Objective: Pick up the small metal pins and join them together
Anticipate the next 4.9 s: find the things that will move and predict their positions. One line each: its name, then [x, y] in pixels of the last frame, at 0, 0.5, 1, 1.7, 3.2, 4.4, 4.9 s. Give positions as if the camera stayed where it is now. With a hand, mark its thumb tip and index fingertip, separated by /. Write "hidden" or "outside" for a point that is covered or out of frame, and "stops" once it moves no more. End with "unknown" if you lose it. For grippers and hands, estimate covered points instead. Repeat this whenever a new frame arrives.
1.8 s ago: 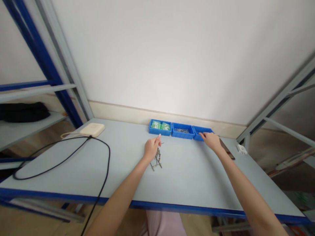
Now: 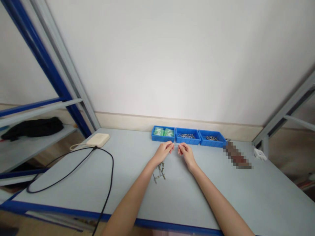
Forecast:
small metal pin: [176, 146] [177, 147] [176, 148] [197, 138] hidden hidden hidden
small metal pin: hidden hidden hidden hidden [174, 153] [179, 150] [180, 149]
left hand: [174, 144]/[172, 151] [174, 144]/[171, 152] [174, 144]/[172, 152] [167, 140]/[166, 151] [176, 147]/[174, 153] [178, 146]/[176, 152] [178, 146]/[176, 152]
right hand: [179, 144]/[179, 149] [179, 145]/[178, 151] [178, 146]/[179, 152] [199, 135]/[199, 142] [177, 153]/[175, 154] [182, 147]/[182, 154] [183, 147]/[182, 153]

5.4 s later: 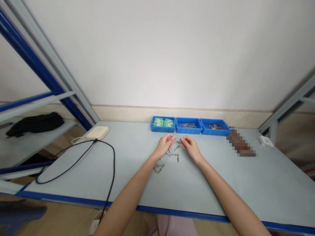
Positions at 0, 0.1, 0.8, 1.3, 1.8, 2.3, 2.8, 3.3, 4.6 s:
small metal pin: [178, 139] [178, 139] [213, 124] hidden hidden hidden hidden hidden hidden
left hand: [176, 137]/[174, 142] [176, 137]/[174, 143] [172, 135]/[170, 144] [172, 136]/[170, 144] [174, 141]/[174, 140] [176, 142]/[175, 148] [175, 139]/[173, 146] [177, 140]/[174, 146] [177, 140]/[175, 144]
right hand: [181, 138]/[181, 143] [181, 138]/[181, 144] [213, 120]/[215, 129] [183, 144]/[182, 144] [182, 143]/[182, 145] [183, 141]/[182, 144] [182, 140]/[181, 144] [182, 140]/[181, 148] [182, 141]/[181, 147]

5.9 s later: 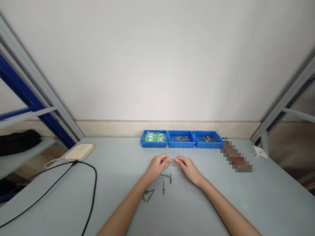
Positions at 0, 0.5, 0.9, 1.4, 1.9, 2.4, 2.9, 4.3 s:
small metal pin: [173, 160] [204, 138] hidden hidden hidden hidden hidden hidden
small metal pin: [169, 165] [169, 165] [169, 165] [169, 164] [173, 159] [173, 159] [173, 160] hidden
left hand: [171, 158]/[167, 165] [158, 147]/[162, 158] [160, 149]/[162, 159] [165, 154]/[165, 160] [171, 159]/[168, 165] [171, 158]/[168, 164] [171, 158]/[169, 164] [160, 148]/[161, 158]
right hand: [175, 160]/[174, 167] [205, 135]/[208, 142] [175, 164]/[172, 160] [172, 161]/[173, 163] [177, 157]/[177, 162] [177, 158]/[178, 165] [177, 158]/[178, 167] [173, 179]/[171, 175]

